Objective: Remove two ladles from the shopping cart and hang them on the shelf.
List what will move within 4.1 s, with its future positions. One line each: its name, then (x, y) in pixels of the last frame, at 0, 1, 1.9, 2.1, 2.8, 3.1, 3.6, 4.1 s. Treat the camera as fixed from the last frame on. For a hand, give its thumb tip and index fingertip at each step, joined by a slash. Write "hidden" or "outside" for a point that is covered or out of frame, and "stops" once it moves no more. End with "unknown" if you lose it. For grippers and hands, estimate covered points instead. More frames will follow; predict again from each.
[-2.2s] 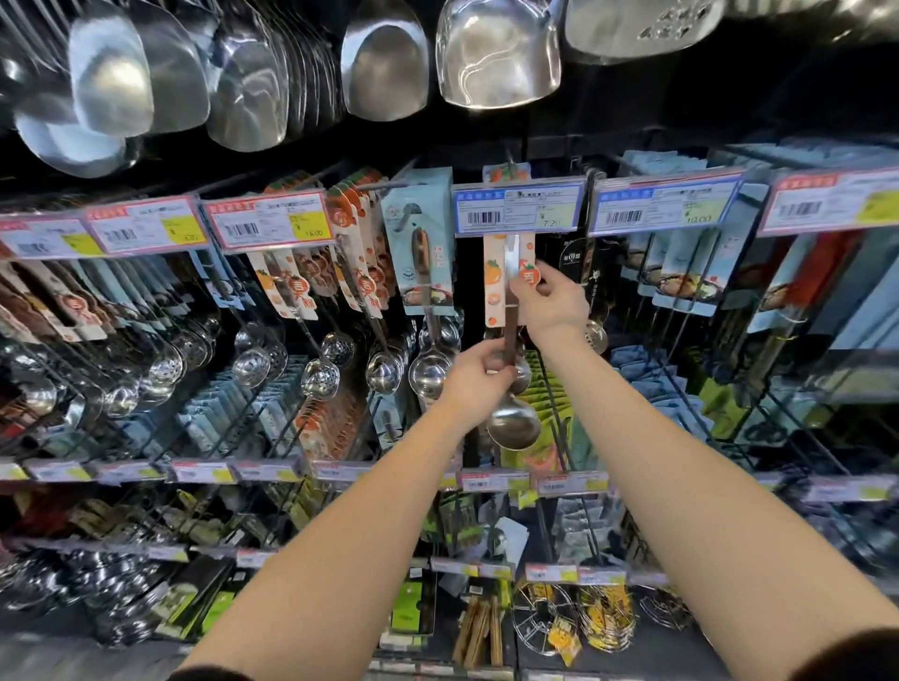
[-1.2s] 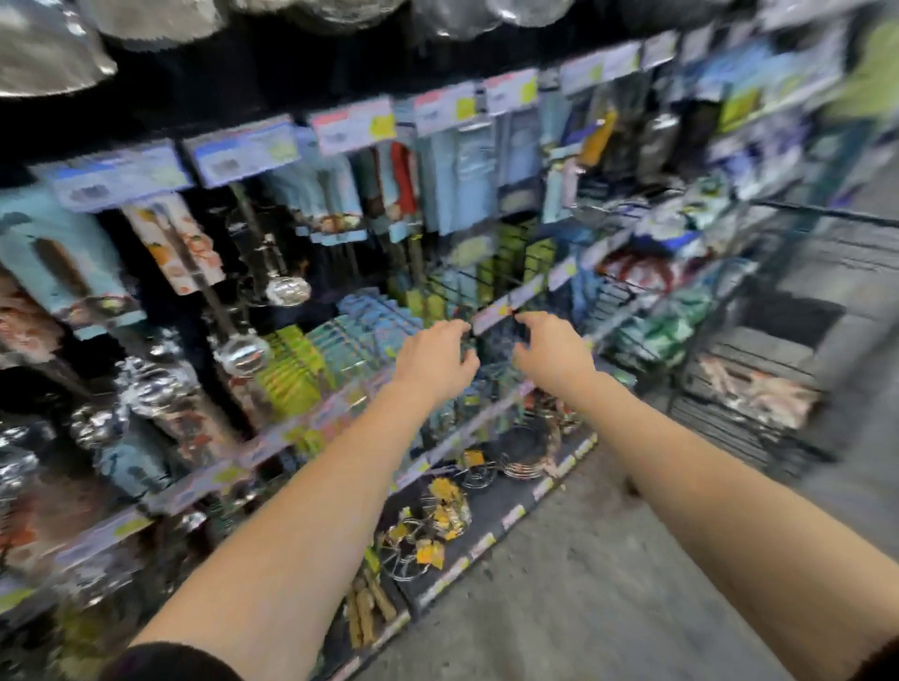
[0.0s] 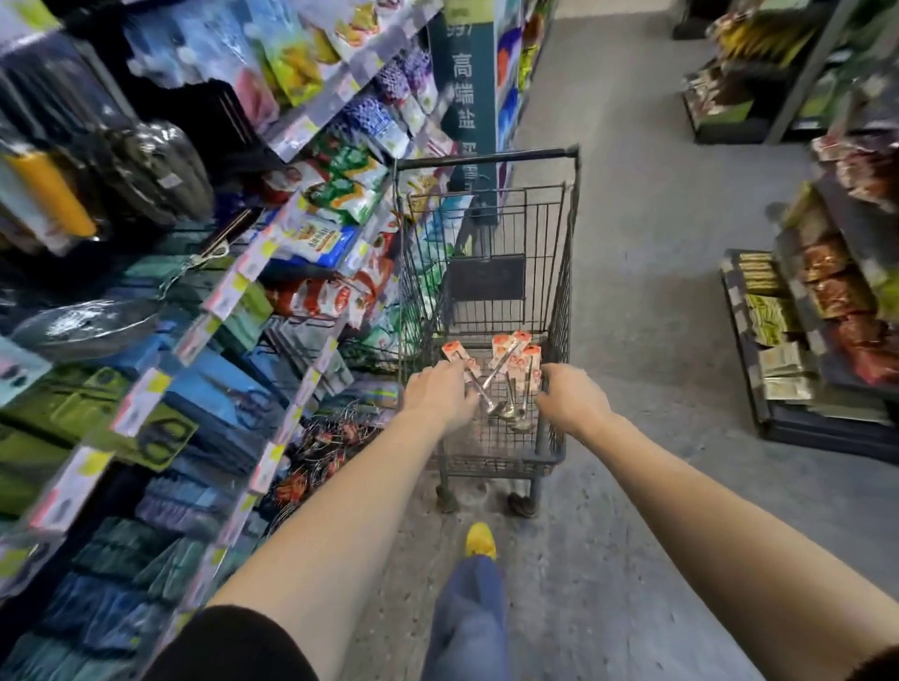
steel ladle with orange-printed card: (471, 376) (471, 376) (467, 362) (478, 352) (459, 291) (425, 266) (232, 333) outside
steel ladle with orange-printed card: (528, 386) (528, 386) (526, 376) (525, 370) (504, 279) (467, 243) (300, 272) outside
left hand: (474, 388)/(461, 371) (485, 368)/(476, 375) (474, 372)/(470, 372) (480, 363)/(477, 364) (464, 306)/(461, 303) (432, 283)/(425, 279) (260, 354)/(249, 342) outside
right hand: (545, 395)/(540, 383) (513, 361)/(522, 370) (522, 385)/(527, 387) (522, 376)/(523, 377) (501, 291)/(499, 287) (466, 255)/(464, 251) (313, 292)/(302, 288) outside

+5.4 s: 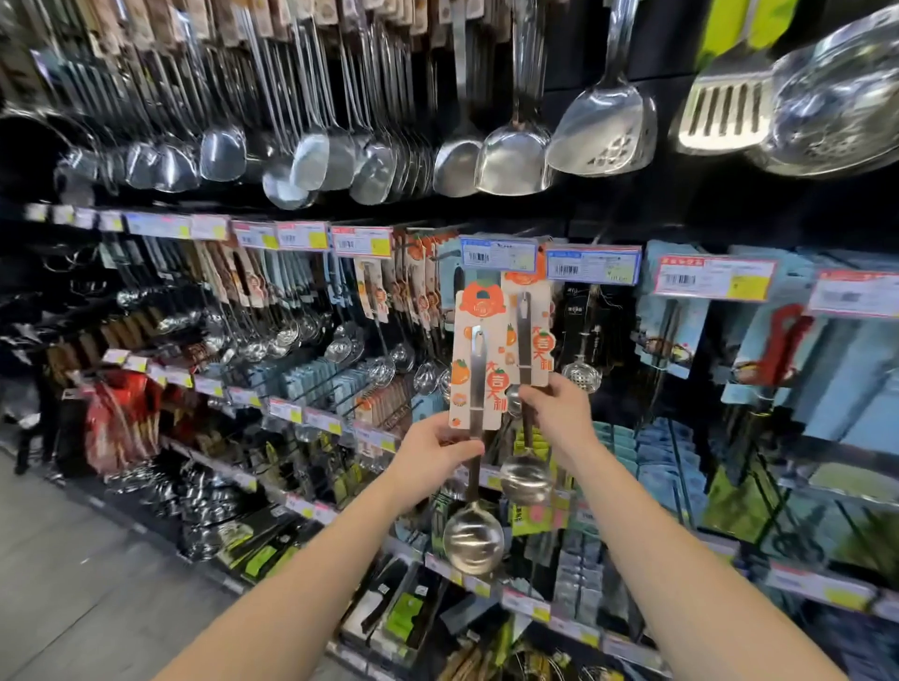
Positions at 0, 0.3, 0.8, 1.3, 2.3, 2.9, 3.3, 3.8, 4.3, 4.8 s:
steel ladle with orange-printed card: (476, 414) (479, 408) (478, 399) (482, 405) (506, 376) (511, 375) (524, 351) (528, 333) (528, 333) hidden
left hand: (480, 444)/(487, 426) (476, 430)/(485, 415) (467, 418)/(474, 404) (463, 424)/(472, 416) (497, 391)/(504, 380) (501, 390)/(506, 383) (501, 372)/(500, 360) (515, 392)/(518, 384) (751, 554)/(766, 536) outside
right hand: (521, 390)/(518, 380) (512, 393)/(510, 380) (505, 383)/(503, 374) (506, 364)/(512, 369) (500, 335)/(511, 318) (509, 331)/(528, 312) (519, 315)/(538, 313) (568, 401)/(573, 386) (865, 680)/(895, 656) unknown

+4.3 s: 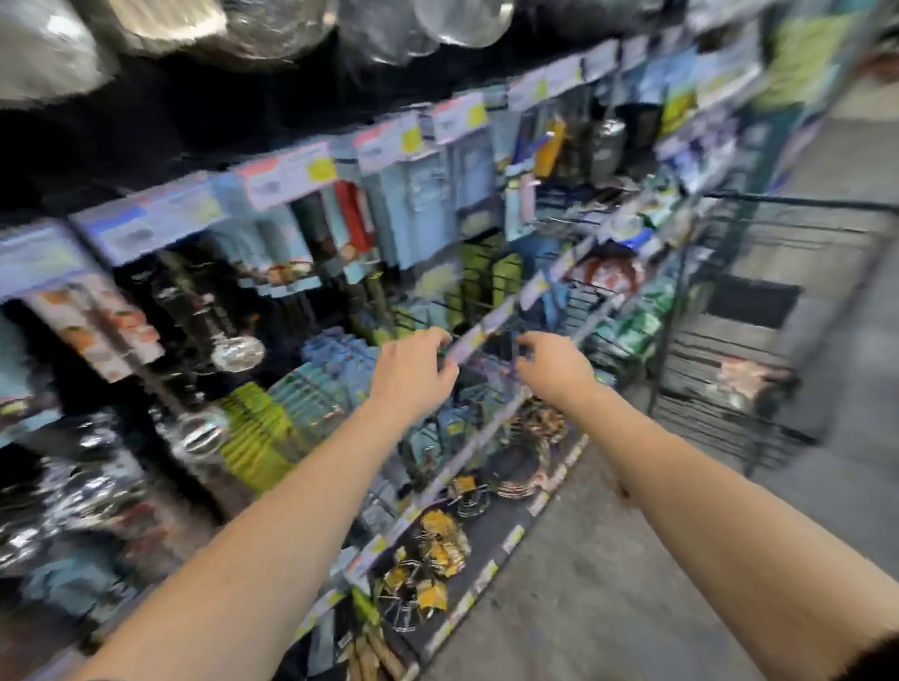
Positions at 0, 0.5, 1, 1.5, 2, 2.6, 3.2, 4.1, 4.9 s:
steel ladle with orange-printed card: (733, 385) (733, 385) (733, 385) (733, 385) (733, 385) (733, 385) (733, 385) (724, 354) (752, 249)
steel ladle with orange-printed card: hidden hidden (734, 392) (734, 392) (734, 392) (734, 392) (734, 392) (756, 371) (788, 265)
left hand: (453, 351)/(447, 336) (707, 309)/(690, 296) (786, 295)/(766, 285) (785, 261)/(770, 256) (785, 274)/(770, 273) (761, 313)/(748, 310) (720, 380)/(711, 375) (725, 362)/(723, 364) (750, 266)/(752, 262)
right hand: (522, 356)/(516, 337) (785, 331)/(773, 324) (867, 306)/(855, 309) (848, 282)/(837, 285) (836, 289)/(826, 294) (794, 321)/(794, 329) (736, 386)/(742, 393) (752, 375)/(749, 380) (785, 278)/(781, 272)

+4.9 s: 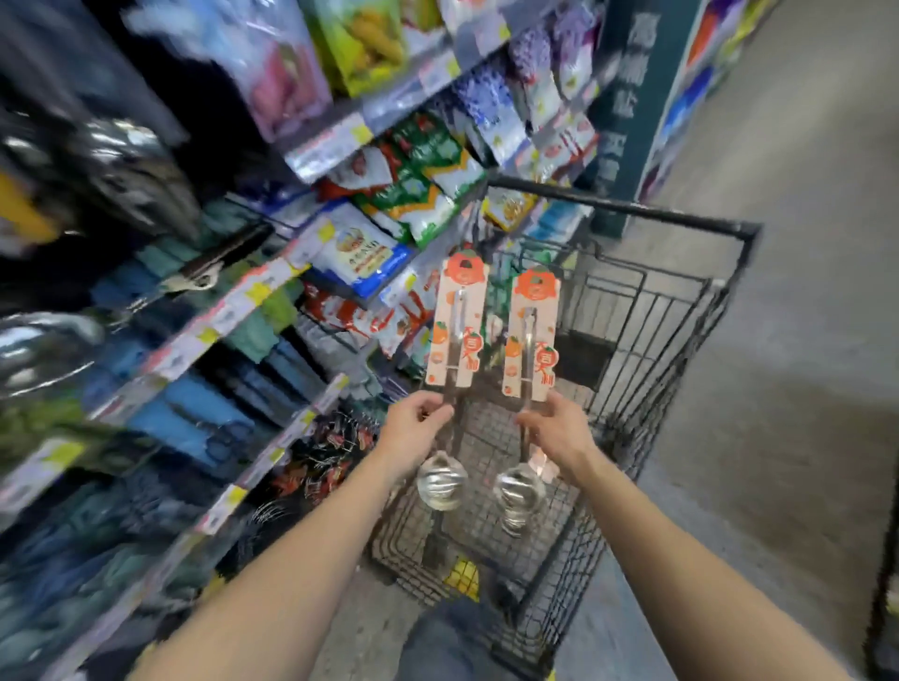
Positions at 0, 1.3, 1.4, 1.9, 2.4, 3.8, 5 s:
steel ladle with orange-printed card: (452, 379) hidden hidden hidden hidden hidden outside

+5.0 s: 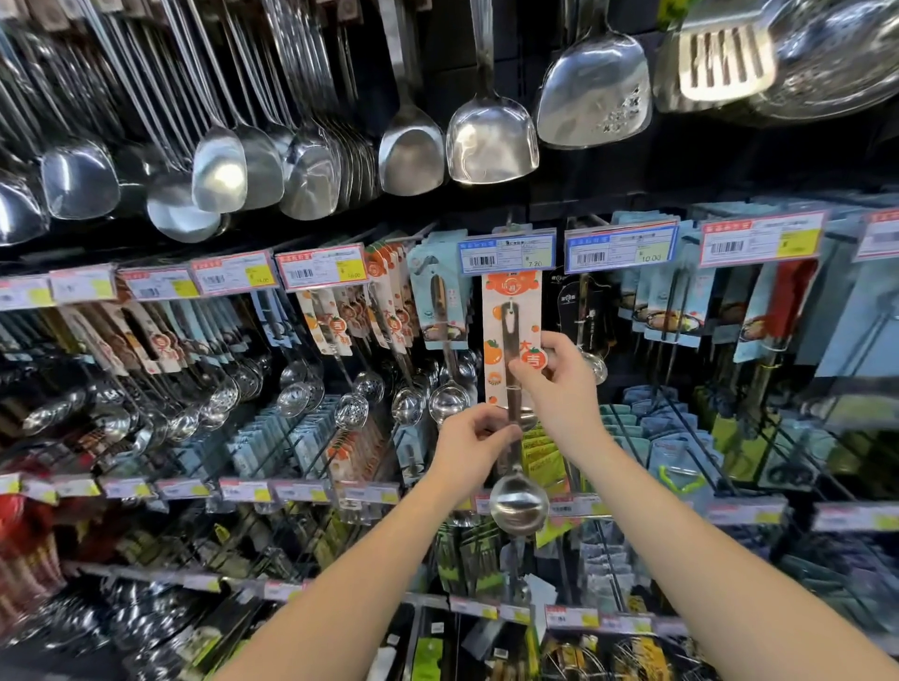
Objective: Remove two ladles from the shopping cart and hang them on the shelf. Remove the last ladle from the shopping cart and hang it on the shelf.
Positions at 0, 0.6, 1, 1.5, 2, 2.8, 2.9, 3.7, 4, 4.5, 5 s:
steel ladle with orange-printed card: (514, 393) (521, 360) (516, 339) stops
left hand: (518, 428)/(514, 424) (515, 401)/(518, 381) (538, 427)/(537, 397) (741, 525)/(737, 497) outside outside outside outside outside outside outside
right hand: (516, 363)/(521, 340) (519, 325)/(524, 309) (558, 370)/(555, 359) (842, 535)/(830, 513) outside unknown

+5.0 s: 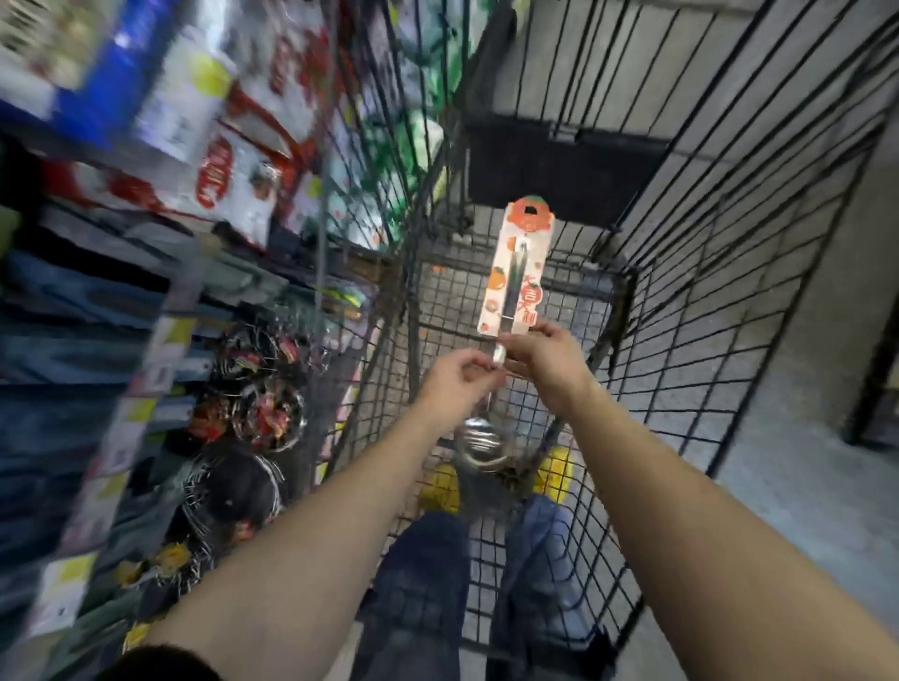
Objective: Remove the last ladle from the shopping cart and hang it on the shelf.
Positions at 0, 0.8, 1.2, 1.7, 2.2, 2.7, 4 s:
left hand: (503, 382)/(497, 373) outside unknown

